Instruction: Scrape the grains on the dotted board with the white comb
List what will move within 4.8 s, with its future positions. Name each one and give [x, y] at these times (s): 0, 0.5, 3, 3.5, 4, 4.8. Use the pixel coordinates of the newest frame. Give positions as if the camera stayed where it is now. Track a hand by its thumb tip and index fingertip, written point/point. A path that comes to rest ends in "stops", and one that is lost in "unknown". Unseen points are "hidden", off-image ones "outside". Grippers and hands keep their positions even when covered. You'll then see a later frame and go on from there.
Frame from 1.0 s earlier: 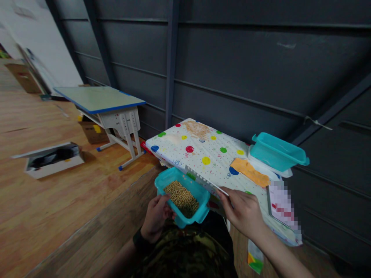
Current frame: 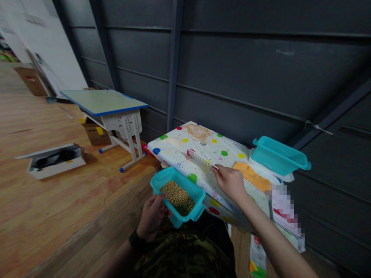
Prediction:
teal plastic tub with grains: [177, 196] [175, 194] [168, 197] [166, 197] [168, 198] [168, 200]
white slotted comb scraper: [202, 161] [199, 162] [207, 149] [190, 140] [194, 140] [193, 127]
left hand: [170, 192]/[164, 203] [168, 190]/[161, 203] [159, 196]/[152, 207] [156, 196]/[150, 208] stops
right hand: [214, 168]/[213, 170] [211, 170]/[210, 172] [212, 152]/[212, 154] [194, 142]/[192, 146] [197, 142]/[194, 146] [197, 127]/[194, 132]

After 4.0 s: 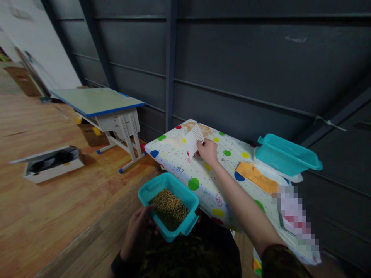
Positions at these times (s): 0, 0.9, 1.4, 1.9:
white slotted comb scraper: [194, 141] [194, 126] [202, 132] [214, 133]
right hand: [198, 142]/[195, 147] [197, 126]/[195, 131] [207, 133]/[205, 135] [221, 133]/[221, 135]

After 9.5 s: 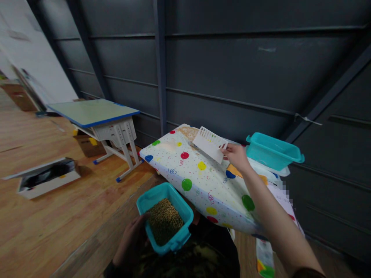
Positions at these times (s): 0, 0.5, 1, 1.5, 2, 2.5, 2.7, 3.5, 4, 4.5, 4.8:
teal plastic tub with grains: hidden hidden [172, 210] [171, 210] [171, 210] [171, 208] [171, 208] [170, 209] [170, 210] [166, 205] [166, 204]
white slotted comb scraper: [210, 144] [235, 173] [207, 182] [212, 157] [209, 155] [206, 161] [204, 170] [199, 145] [196, 146] [197, 157] [193, 176]
right hand: [220, 149]/[218, 150] [242, 182]/[242, 187] [219, 195]/[220, 205] [223, 165]/[225, 171] [222, 164]/[223, 170] [220, 171]/[223, 179] [219, 180]/[220, 188] [212, 152]/[213, 158] [208, 152]/[208, 158] [210, 163]/[213, 169] [209, 184]/[214, 195]

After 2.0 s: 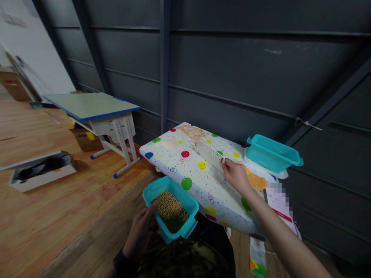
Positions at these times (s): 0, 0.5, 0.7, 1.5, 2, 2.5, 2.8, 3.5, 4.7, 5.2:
white slotted comb scraper: [210, 154] [207, 161] [205, 170] [201, 144] [198, 146] [198, 156] [195, 175] [203, 146] [203, 138] [188, 147]
left hand: [158, 203]/[158, 214] [160, 202]/[156, 214] [160, 202]/[157, 213] [157, 202]/[153, 215] [156, 201]/[153, 215] [153, 199]/[149, 211] [156, 198]/[151, 210] [154, 201]/[149, 213] unknown
right hand: [223, 164]/[223, 170] [221, 171]/[224, 179] [220, 180]/[221, 189] [213, 152]/[214, 158] [209, 152]/[208, 158] [211, 163]/[214, 169] [211, 184]/[215, 195] [209, 152]/[210, 150] [214, 150]/[213, 154] [193, 160]/[191, 163]

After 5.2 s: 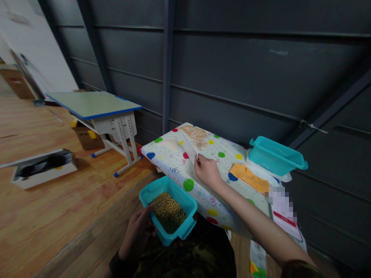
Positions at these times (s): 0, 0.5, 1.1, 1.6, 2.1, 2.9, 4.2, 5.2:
teal plastic tub with grains: hidden [167, 209] [167, 209] [168, 209] [170, 210] [171, 210] [175, 204] [175, 205]
white slotted comb scraper: [191, 148] [202, 140] [207, 145] [203, 147] [202, 152] [198, 158] [215, 162] [217, 160]
right hand: [195, 161]/[193, 164] [212, 146]/[211, 151] [218, 151]/[221, 157] [215, 155]/[211, 155] [216, 157]/[212, 157] [214, 165]/[207, 162] [230, 172]/[225, 174] [230, 171]/[228, 176]

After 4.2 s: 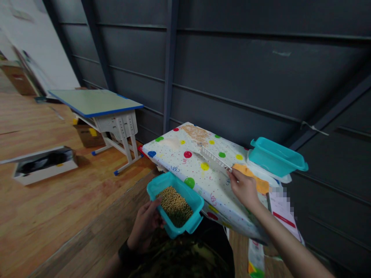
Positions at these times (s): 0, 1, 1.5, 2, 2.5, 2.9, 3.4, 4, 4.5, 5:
teal plastic tub with grains: [175, 203] [175, 204] [173, 204] [173, 203] [173, 202] [173, 202] [172, 202] [169, 199] stops
white slotted comb scraper: [216, 162] [218, 160] [216, 162] [210, 159] [204, 155] [203, 156] [202, 157] [198, 170] [199, 157] [214, 140]
left hand: [165, 197]/[158, 210] [166, 198]/[160, 211] [162, 198]/[156, 213] [163, 197]/[158, 211] [161, 197]/[157, 210] [162, 198]/[156, 211] [161, 197]/[156, 211] [159, 196]/[154, 208] [156, 196]/[152, 210] unknown
right hand: [230, 172]/[225, 174] [231, 171]/[228, 176] [231, 171]/[231, 180] [225, 168]/[223, 174] [218, 163]/[218, 169] [217, 163]/[217, 169] [216, 164]/[215, 170] [216, 176]/[214, 181] [209, 161]/[211, 163] [219, 144]/[221, 145]

